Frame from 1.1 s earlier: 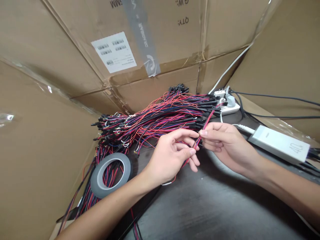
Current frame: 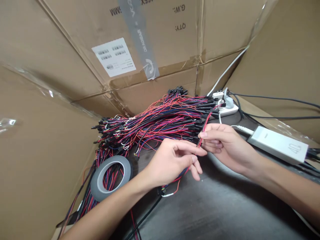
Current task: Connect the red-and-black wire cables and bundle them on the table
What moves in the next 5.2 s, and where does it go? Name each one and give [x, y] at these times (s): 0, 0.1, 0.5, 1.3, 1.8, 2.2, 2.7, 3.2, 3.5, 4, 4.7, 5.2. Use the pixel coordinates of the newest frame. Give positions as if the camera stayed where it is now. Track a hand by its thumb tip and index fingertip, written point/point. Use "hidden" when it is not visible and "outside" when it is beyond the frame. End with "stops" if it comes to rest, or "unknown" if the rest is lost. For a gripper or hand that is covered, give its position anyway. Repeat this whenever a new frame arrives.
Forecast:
red-and-black wire harness with connector: [199, 144] [199, 145] [200, 145] [194, 152] [186, 146] [188, 148] [191, 150] [193, 153] stops
left hand: [202, 159]/[211, 159] [202, 160]/[210, 162] [204, 159]/[214, 159] [201, 163]/[210, 146] [195, 152]/[200, 132] [197, 155]/[206, 134] [199, 157]/[206, 133] [201, 168]/[206, 127] [201, 168]/[204, 129] [203, 165]/[207, 128] [204, 163]/[208, 130] [200, 159]/[202, 133]
right hand: [198, 135]/[213, 141] [198, 136]/[212, 141] [199, 135]/[213, 140] [199, 133]/[214, 138] [196, 138]/[200, 144] [187, 146]/[195, 153] [188, 146]/[194, 152] [193, 143]/[201, 147] [192, 143]/[204, 148] [194, 142]/[206, 148] [193, 144]/[207, 150] [190, 147]/[204, 155]

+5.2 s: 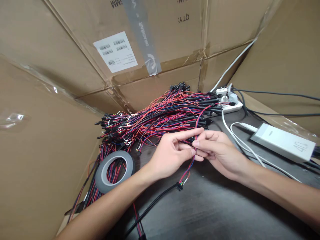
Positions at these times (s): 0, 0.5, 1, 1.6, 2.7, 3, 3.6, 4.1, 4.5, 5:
red-and-black wire harness with connector: [195, 148] [194, 150] [191, 150] [192, 150] [191, 151] [192, 150] [193, 148] [192, 149] [191, 145] [197, 134]
left hand: [201, 154]/[204, 129] [194, 150]/[204, 128] [195, 147]/[201, 128] [197, 156]/[201, 130] [192, 160]/[201, 131] [194, 162]/[204, 131] [194, 164]/[202, 130] [192, 164]/[201, 131] [184, 159]/[205, 134] [180, 157]/[201, 137]
right hand: [191, 142]/[205, 151] [189, 145]/[200, 151] [188, 148]/[196, 153] [189, 147]/[198, 153] [188, 146]/[197, 151] [189, 141]/[196, 145] [190, 139]/[199, 144] [189, 142]/[198, 147] [205, 126]/[207, 128] [202, 120]/[211, 130]

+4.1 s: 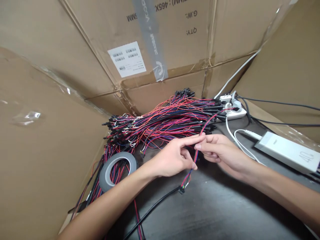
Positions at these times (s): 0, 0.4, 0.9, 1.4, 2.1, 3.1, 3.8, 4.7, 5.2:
red-and-black wire harness with connector: [197, 153] [196, 149] [202, 138] [203, 140] [202, 148] stops
left hand: [197, 169]/[206, 136] [188, 163]/[209, 139] [184, 160]/[206, 142] [185, 160]/[207, 144] [201, 161]/[213, 148] [205, 157]/[206, 156] [208, 160]/[203, 146] [208, 153]/[206, 154] [207, 151]/[204, 153]
right hand: [194, 146]/[203, 151] [210, 131]/[212, 133] [207, 125]/[216, 135] [208, 127]/[213, 133] [204, 131]/[214, 139] [198, 138]/[208, 146] [201, 135]/[210, 141] [201, 136]/[210, 143] [200, 138]/[209, 144]

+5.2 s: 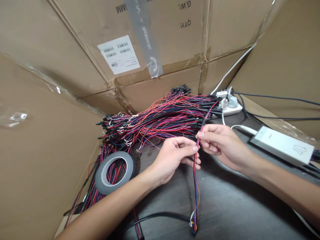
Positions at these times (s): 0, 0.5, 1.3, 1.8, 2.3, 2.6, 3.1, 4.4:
red-and-black wire harness with connector: [197, 145] [195, 145] [199, 143] [187, 149] [190, 149] [191, 149] [189, 149] [196, 146]
left hand: [203, 148]/[200, 150] [199, 148]/[196, 149] [204, 156]/[206, 153] [195, 143]/[195, 136] [195, 144]/[193, 138] [196, 145]/[193, 139] [197, 145]/[188, 133] [198, 153]/[197, 156]
right hand: [196, 135]/[205, 141] [193, 137]/[204, 143] [195, 138]/[207, 143] [191, 153]/[193, 156] [186, 154]/[193, 158] [188, 154]/[196, 160] [187, 152]/[195, 159] [195, 136]/[205, 142]

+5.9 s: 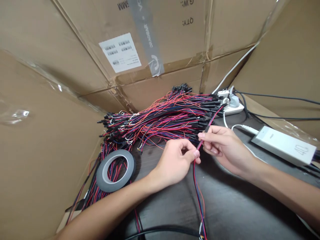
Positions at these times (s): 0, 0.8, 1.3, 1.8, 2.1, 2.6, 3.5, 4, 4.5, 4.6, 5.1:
red-and-black wire harness with connector: [198, 148] [196, 146] [195, 146] [196, 145] [198, 143] [197, 144] stops
left hand: [199, 152]/[200, 160] [199, 150]/[199, 156] [198, 148]/[197, 154] [198, 149]/[197, 156] [198, 149]/[197, 155] [197, 149]/[198, 156] [194, 146]/[195, 152] [196, 148]/[195, 153] [199, 146]/[196, 150] stops
right hand: [196, 135]/[211, 144] [192, 141]/[205, 145] [192, 142]/[205, 146] [192, 142]/[204, 145] [196, 134]/[207, 141] [191, 144]/[204, 146] [192, 140]/[202, 143] [193, 142]/[203, 144] [193, 141]/[206, 145] [193, 142]/[206, 145] [194, 144]/[203, 146]

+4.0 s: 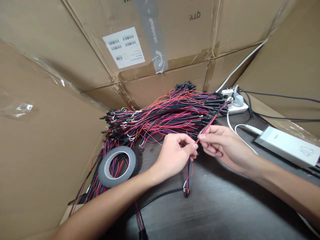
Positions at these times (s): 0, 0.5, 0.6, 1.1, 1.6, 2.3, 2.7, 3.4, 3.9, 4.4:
red-and-black wire harness with connector: [197, 141] [199, 142] [198, 141] [198, 142] [197, 142] [200, 144] [201, 141] [202, 140] [204, 136] [204, 137]
right hand: [196, 140]/[206, 142] [197, 139]/[210, 143] [197, 139]/[209, 143] [197, 142]/[207, 144] [197, 139]/[208, 142] [199, 138]/[211, 141] [201, 133]/[215, 139] [201, 131]/[216, 136] [205, 126]/[221, 132] [205, 126]/[221, 132]

